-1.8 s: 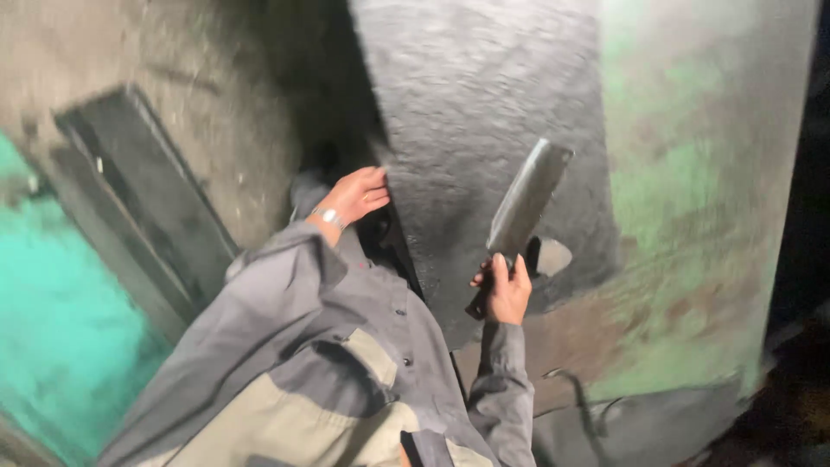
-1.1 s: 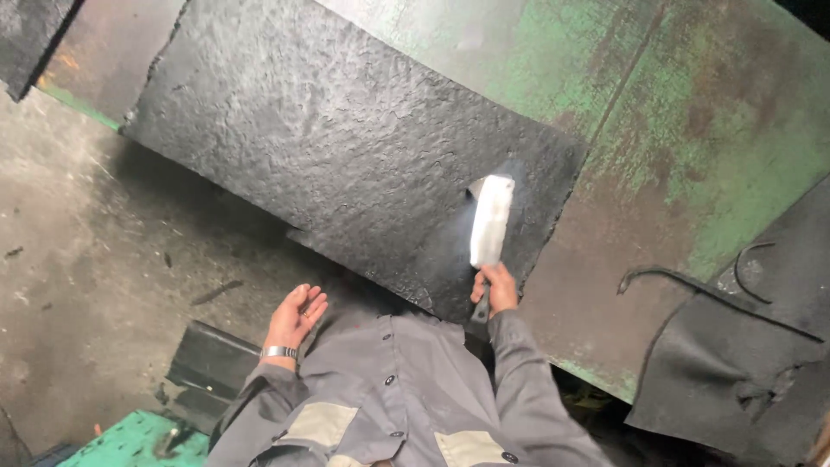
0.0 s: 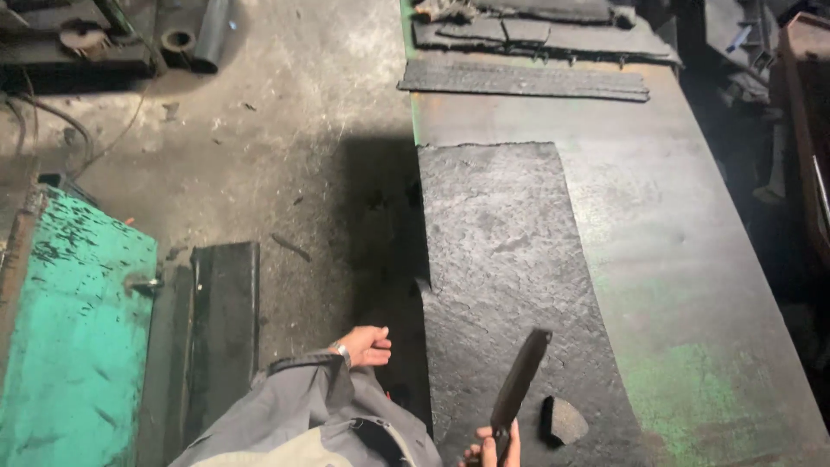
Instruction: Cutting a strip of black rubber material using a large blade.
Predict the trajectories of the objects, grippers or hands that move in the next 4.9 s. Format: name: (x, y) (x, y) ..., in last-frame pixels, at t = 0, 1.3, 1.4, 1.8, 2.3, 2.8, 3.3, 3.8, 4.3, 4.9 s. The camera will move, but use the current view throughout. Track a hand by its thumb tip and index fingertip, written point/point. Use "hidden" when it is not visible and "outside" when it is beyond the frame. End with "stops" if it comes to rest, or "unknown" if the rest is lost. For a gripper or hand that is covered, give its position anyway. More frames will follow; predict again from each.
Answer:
steel cleaver with black handle: (517, 387) (426, 339) (424, 334) (430, 341) (421, 312) (428, 335) (434, 361) (426, 320) (430, 337) (441, 357)
narrow black rubber strip: hidden (413, 314) (411, 313) (408, 309) (405, 314) (416, 320) (410, 323) (415, 323) (413, 325) (420, 337)
left hand: (386, 335)/(387, 340) (426, 334)/(424, 339) (426, 331)/(422, 337) (421, 321)/(414, 328) (424, 327)/(420, 336) (427, 333)/(423, 340) (423, 331)/(424, 338) (431, 337)/(428, 345) (427, 335)/(425, 343) (429, 340)/(429, 350)
right hand: (492, 447)/(515, 427) (428, 377)/(442, 380) (427, 367)/(440, 369) (430, 373)/(445, 373) (425, 344)/(439, 343) (431, 372)/(446, 373) (437, 397)/(451, 397) (432, 354)/(445, 356) (437, 371)/(451, 372) (443, 397)/(459, 401)

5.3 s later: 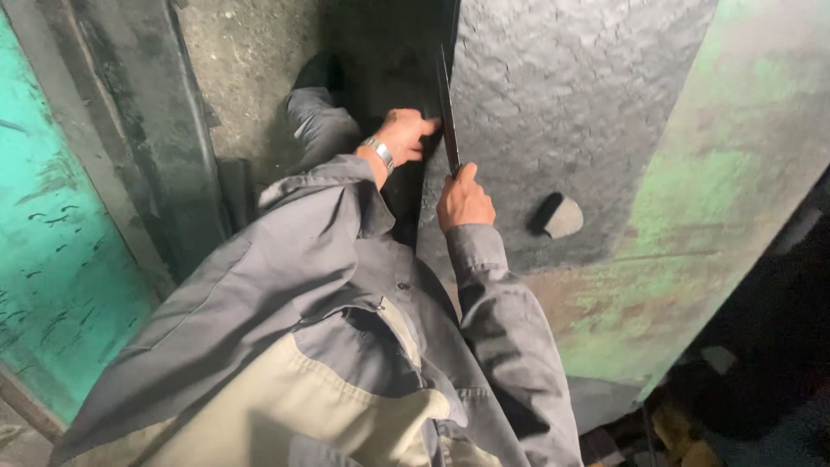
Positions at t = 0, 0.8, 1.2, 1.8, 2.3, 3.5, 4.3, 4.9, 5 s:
steel cleaver with black handle: (449, 119) (453, 187) (448, 133) (449, 102) (434, 81) (442, 164) (442, 121) (440, 176) (444, 183)
narrow black rubber strip: (425, 110) (419, 113) (419, 115) (430, 92) (414, 82) (423, 100) (416, 99) (417, 109) (419, 111)
left hand: (440, 126)/(433, 128) (435, 125)/(428, 133) (438, 134)/(433, 139) (441, 111)/(435, 115) (428, 96)/(423, 105) (430, 115)/(423, 126) (427, 117)/(429, 127) (433, 131)/(426, 139) (433, 132)/(426, 140)
right hand: (449, 186)/(466, 188) (451, 236)/(468, 239) (448, 184)/(465, 188) (447, 170)/(466, 175) (434, 144)/(453, 144) (439, 213)/(457, 216) (441, 182)/(460, 185) (441, 227)/(459, 228) (441, 233)/(459, 237)

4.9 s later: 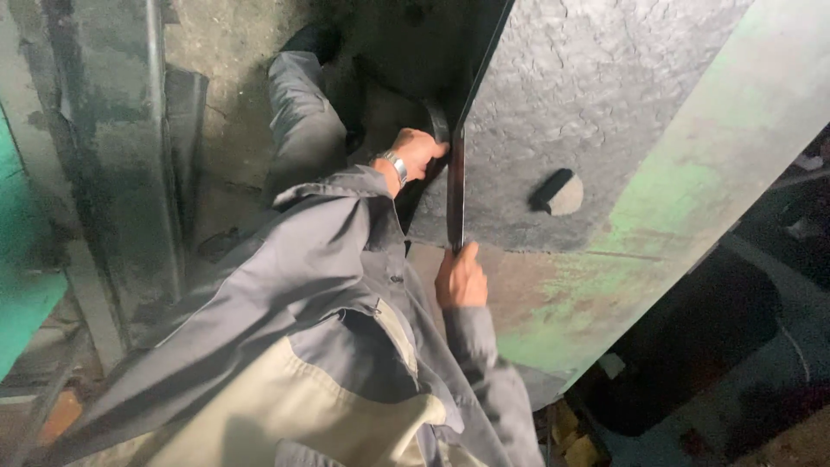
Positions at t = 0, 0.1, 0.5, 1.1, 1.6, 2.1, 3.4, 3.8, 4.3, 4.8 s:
steel cleaver with black handle: (455, 195) (457, 201) (456, 163) (459, 156) (457, 219) (455, 224) (455, 182) (452, 245) (446, 185) (445, 252)
narrow black rubber strip: (438, 123) (440, 125) (435, 133) (440, 146) (440, 149) (434, 153) (432, 158) (430, 164) (428, 180) (426, 183)
left hand: (450, 147)/(441, 154) (450, 148)/(441, 154) (446, 147)/(441, 151) (449, 165)/(442, 168) (446, 165)/(438, 172) (443, 167)/(436, 172) (442, 175)/(435, 176) (440, 177)/(434, 179) (442, 195)/(434, 197) (432, 207)/(425, 207)
right hand: (449, 244)/(465, 247) (447, 250)/(463, 255) (450, 219)/(465, 223) (452, 206)/(468, 209) (450, 261)/(463, 266) (449, 267)/(463, 271) (448, 234)/(461, 237) (447, 288)/(461, 291) (444, 231)/(458, 234) (440, 298)/(454, 299)

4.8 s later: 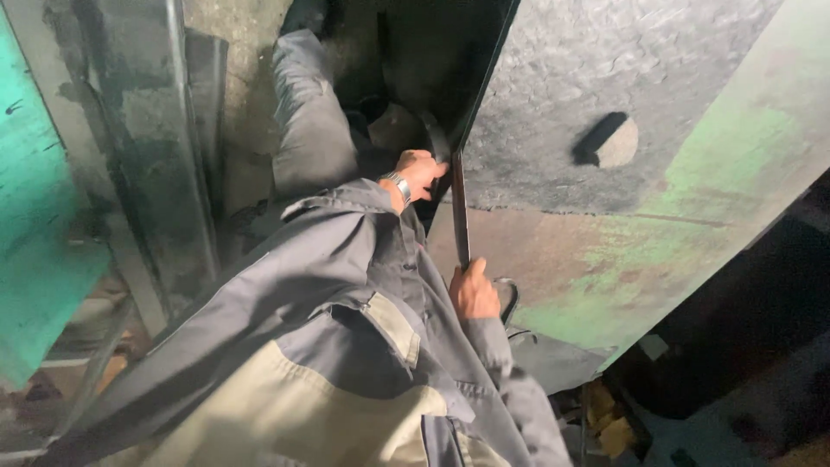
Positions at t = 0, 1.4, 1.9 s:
steel cleaver with black handle: (460, 217) (448, 268) (520, 248)
narrow black rubber strip: (438, 143) (385, 178) (408, 257)
left hand: (447, 168)/(440, 169) (383, 188)/(375, 189) (392, 298)/(412, 272)
right hand: (457, 266)/(473, 266) (450, 310)/(458, 307) (488, 285)/(513, 278)

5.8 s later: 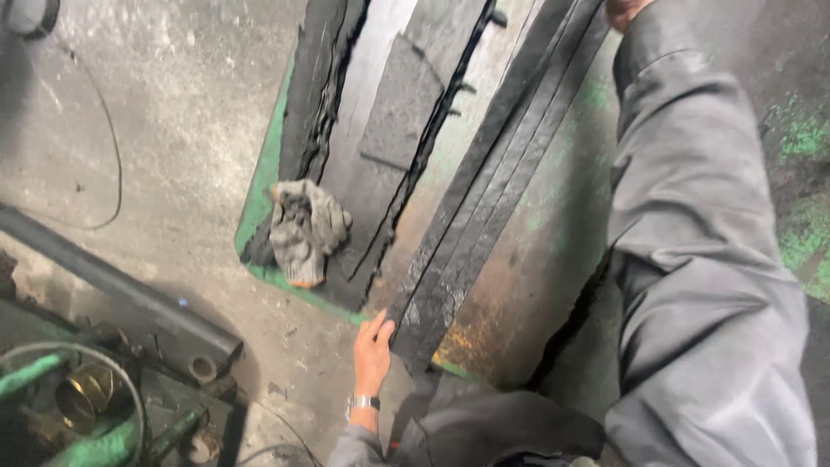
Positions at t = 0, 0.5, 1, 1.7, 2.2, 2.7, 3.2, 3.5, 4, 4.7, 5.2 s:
large black rubber sheet: (584, 376) (584, 376) (584, 376) (584, 376) (584, 376) (584, 376) (584, 376) (584, 376) (584, 376) (584, 376) (649, 253)
narrow black rubber strip: (482, 158) (487, 140) (480, 132) (411, 151) (354, 219) (371, 150) (371, 150) (371, 150) (371, 150) (371, 150) hidden

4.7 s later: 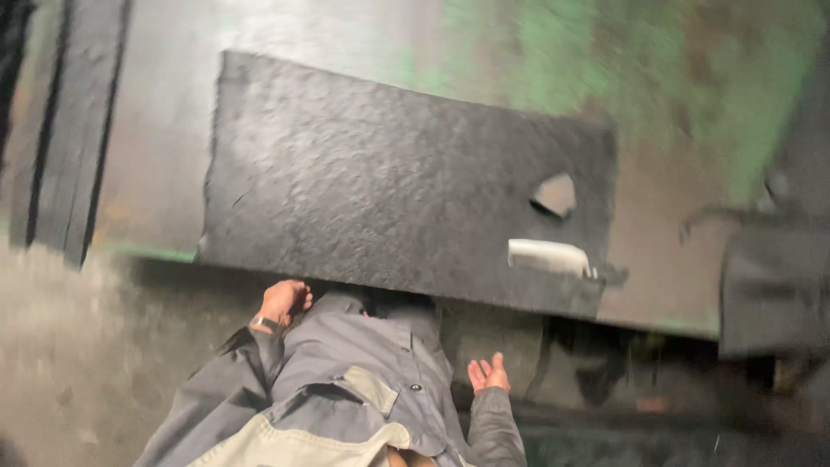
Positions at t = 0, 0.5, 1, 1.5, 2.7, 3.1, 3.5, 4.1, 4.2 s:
large black rubber sheet: (402, 195) (395, 230) (417, 245) (418, 236) (422, 224) (417, 198) (431, 198) (421, 221) (414, 224)
left hand: (302, 285)/(306, 286) (305, 302)/(308, 305) (320, 298)/(309, 315) (314, 293)/(316, 297) (329, 275)/(332, 279) (353, 280)/(361, 285) (355, 285)/(364, 290) (350, 305)/(358, 309) (346, 311)/(354, 315)
right hand: (497, 355)/(494, 358) (539, 344)/(516, 354) (553, 370)/(536, 372) (544, 359)/(522, 381) (539, 349)/(528, 350) (582, 298)/(580, 296) (603, 296)/(582, 296) (611, 298)/(593, 291) (590, 289)/(583, 290)

